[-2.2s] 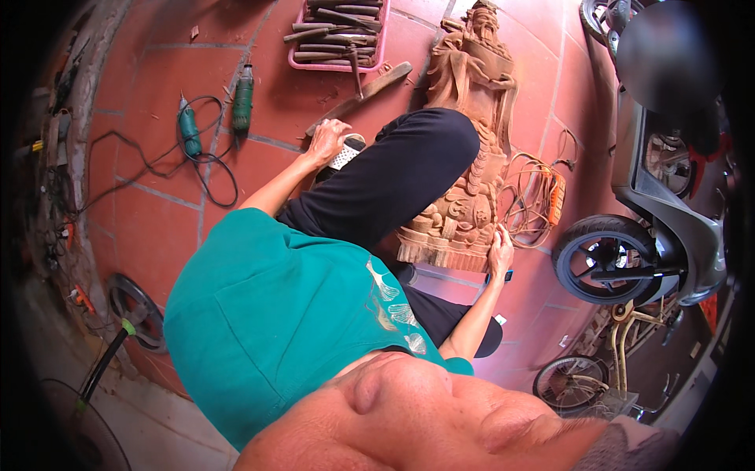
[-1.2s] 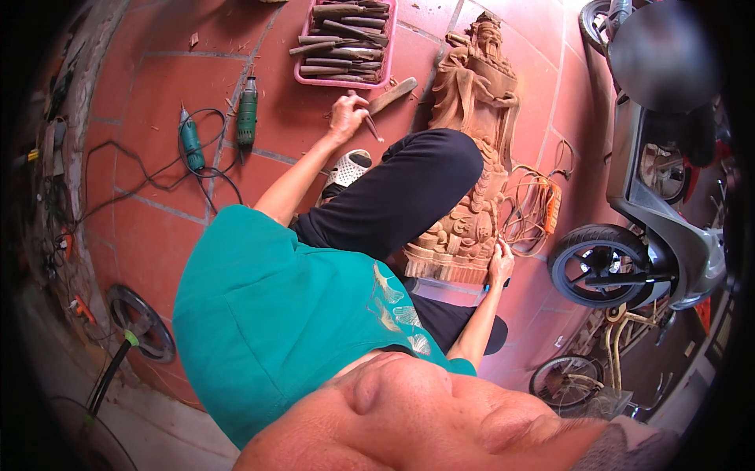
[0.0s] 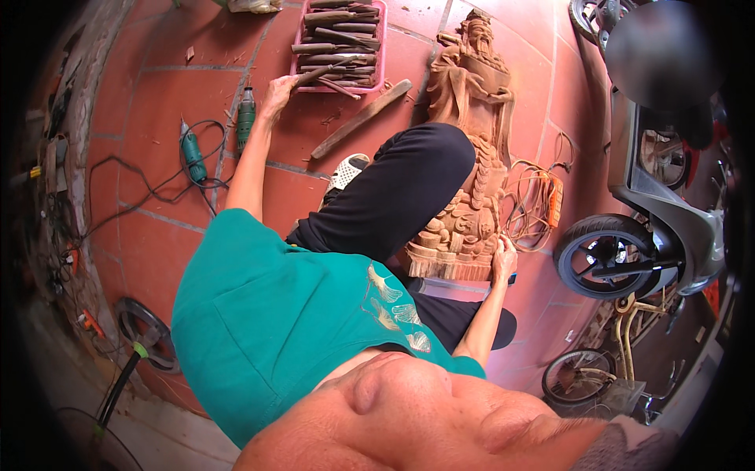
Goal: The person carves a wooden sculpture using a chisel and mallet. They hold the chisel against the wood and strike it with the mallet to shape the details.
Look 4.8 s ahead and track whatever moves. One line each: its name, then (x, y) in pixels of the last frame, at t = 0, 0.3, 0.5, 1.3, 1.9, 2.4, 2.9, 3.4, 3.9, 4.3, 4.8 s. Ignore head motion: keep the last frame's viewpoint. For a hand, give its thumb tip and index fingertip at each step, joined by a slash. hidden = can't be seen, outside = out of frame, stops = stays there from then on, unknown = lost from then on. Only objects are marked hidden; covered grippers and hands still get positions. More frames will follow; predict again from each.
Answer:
flat wooden mallet stick: (361, 118) (361, 118) (361, 118) (361, 118) hidden hidden (356, 117) (361, 97) (375, 89) (396, 80) (544, 110)
dark-handled carving chisel: (321, 72) (330, 77) (325, 78) (345, 64) (520, 184) (524, 210) (525, 217) (526, 203) (529, 201) (545, 175) (526, 144)
left hand: (294, 74)/(299, 81) (302, 82)/(307, 91) (300, 87)/(304, 92) (330, 74)/(337, 76) (515, 163)/(510, 157) (508, 121)/(516, 116) (328, 131)/(318, 117) (349, 100)/(347, 92) (354, 123)/(356, 121) (383, 87)/(379, 79) (555, 128)/(557, 93)
right hand: (501, 239)/(501, 235) (501, 239)/(501, 235) (501, 238)/(501, 234) (498, 237)/(500, 232) (516, 207)/(533, 199) (512, 213)/(523, 208) (517, 212)/(524, 207) (521, 199)/(527, 192) (527, 194)/(530, 191) (536, 171)/(540, 166) (521, 138)/(521, 135)

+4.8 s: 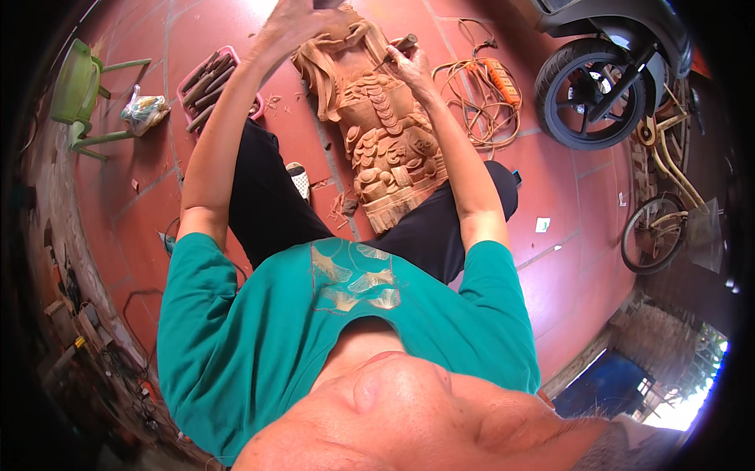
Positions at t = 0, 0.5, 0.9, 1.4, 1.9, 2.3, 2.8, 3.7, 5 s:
flat wooden mallet stick: (321, 12) (348, 26) (348, 30) (350, 34) (352, 35) (354, 38) (355, 40) (358, 45) (355, 49)
left hand: (351, 12)/outside (362, 40)/(351, 13) (363, 46)/(351, 15) (367, 51)/(352, 17) (366, 47)/(355, 19) (369, 50)/(358, 18) (368, 52)/(362, 19) (371, 56)/(369, 22) (363, 58)/(365, 26)

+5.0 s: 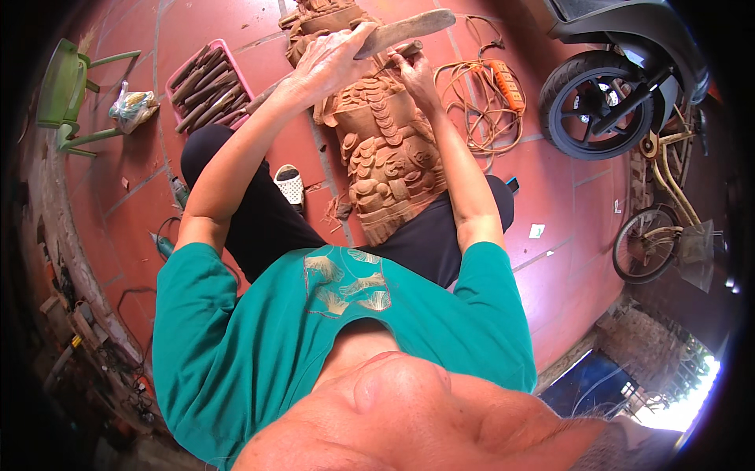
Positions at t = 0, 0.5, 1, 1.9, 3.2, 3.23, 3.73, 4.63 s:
flat wooden mallet stick: (359, 48) (359, 44) (356, 45) (348, 63) (348, 61) (349, 58) (339, 47) (343, 60)
dark-handled carving chisel: (401, 54) (394, 51) (392, 51) (390, 52) (392, 64) (394, 61) (389, 51) (386, 62)
left hand: (367, 60)/(371, 24) (370, 54)/(372, 17) (367, 53)/(369, 22) (365, 60)/(355, 52) (370, 65)/(366, 32) (368, 65)/(364, 32) (358, 54)/(349, 19) (361, 65)/(357, 37)
right hand: (393, 54)/(394, 52) (383, 55)/(386, 49) (377, 59)/(384, 51) (377, 58)/(383, 49) (378, 60)/(381, 54) (380, 58)/(383, 53) (377, 57)/(381, 50) (371, 62)/(374, 53)

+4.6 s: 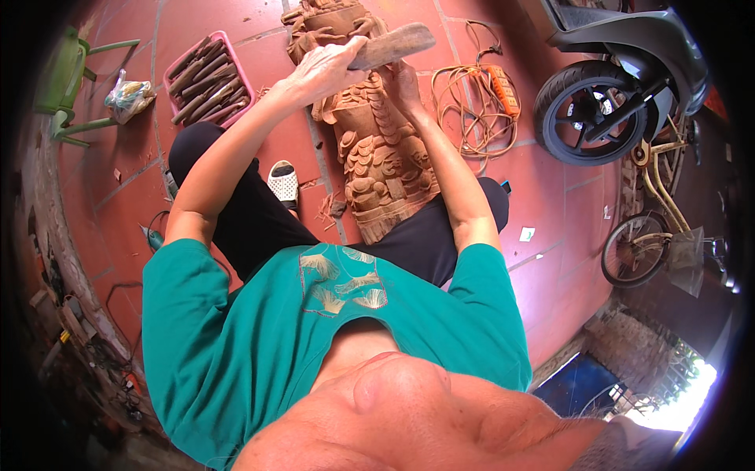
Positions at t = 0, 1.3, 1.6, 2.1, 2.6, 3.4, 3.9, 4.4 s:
flat wooden mallet stick: (347, 61) (344, 60) (341, 48) (343, 20) (346, 17) (333, 17) (336, 28) (341, 41)
dark-handled carving chisel: (387, 66) (384, 61) (395, 56) (393, 50) (401, 54) (373, 42) (370, 39) (369, 48)
left hand: (364, 67)/(361, 39) (358, 64)/(356, 32) (355, 54)/(350, 24) (362, 30)/outside (364, 26)/outside (351, 21)/outside (352, 31)/(337, 8) (353, 43)/(340, 21)
right hand: (372, 65)/(375, 56) (369, 62)/(373, 54) (388, 57)/(393, 53) (389, 47)/(393, 43) (387, 50)/(399, 46) (357, 46)/(359, 37) stops

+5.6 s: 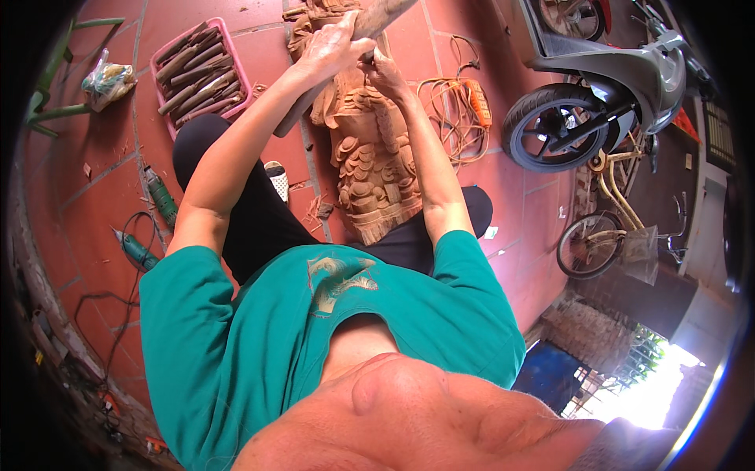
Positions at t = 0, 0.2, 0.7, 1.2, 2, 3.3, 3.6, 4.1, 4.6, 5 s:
flat wooden mallet stick: (348, 45) (346, 55) (345, 46) (348, 55) (347, 43) (361, 56) (361, 46) (366, 55) (367, 56) (377, 51)
dark-handled carving chisel: (367, 61) (366, 65) (370, 65) (371, 67) (387, 57) (384, 66) (394, 60) (390, 64) (401, 69) (395, 66)
left hand: (368, 45)/(353, 15) (359, 60)/(348, 33) (370, 46)/(353, 16) (363, 62)/(350, 38) (376, 40)/(358, 8) (375, 63)/(375, 31) (376, 53)/(373, 20) (383, 62)/(386, 30) (378, 63)/(382, 32) (391, 59)/(398, 24)
right hand: (358, 64)/(357, 48) (352, 64)/(354, 50) (360, 75)/(362, 67) (357, 73)/(358, 62) (376, 61)/(378, 55) (376, 60)/(379, 49) (385, 60)/(387, 59) (379, 61)/(384, 52) (391, 66)/(394, 64) (385, 64)/(390, 61)

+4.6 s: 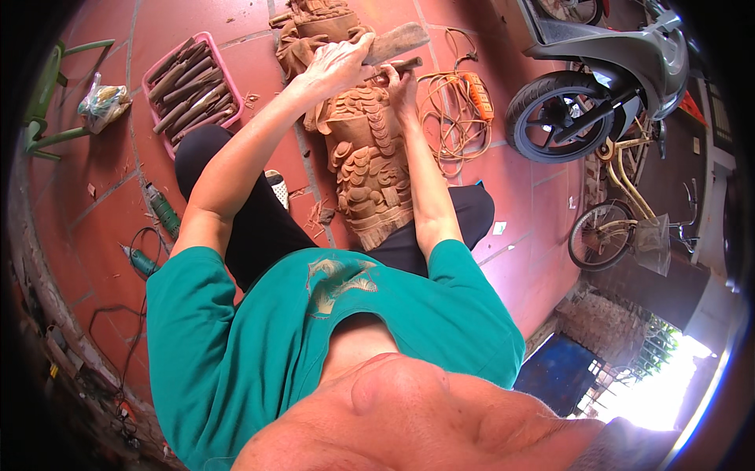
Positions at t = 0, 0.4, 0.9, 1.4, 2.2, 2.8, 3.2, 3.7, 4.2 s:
flat wooden mallet stick: (354, 59) (363, 54) (358, 65) (360, 58) (360, 67) (361, 59) (363, 53) (367, 55) (360, 73)
dark-handled carving chisel: (394, 68) (387, 65) (389, 73) (399, 74) (390, 77) (396, 78) (400, 83) stops
left hand: (365, 66)/(368, 32) (378, 60)/(382, 23) (380, 70)/(385, 34) (372, 63)/(377, 30) (384, 75)/(391, 39) (386, 65)/(388, 31) (387, 59)/(390, 23) (391, 61)/(397, 23) (389, 79)/(404, 45)
right hand: (383, 66)/(386, 64) (376, 65)/(382, 61) (381, 68)/(387, 64) (394, 70)/(399, 71) (381, 71)/(390, 67) (386, 75)/(392, 77) (394, 79)/(397, 81) (390, 75)/(395, 79) (385, 79)/(393, 73)

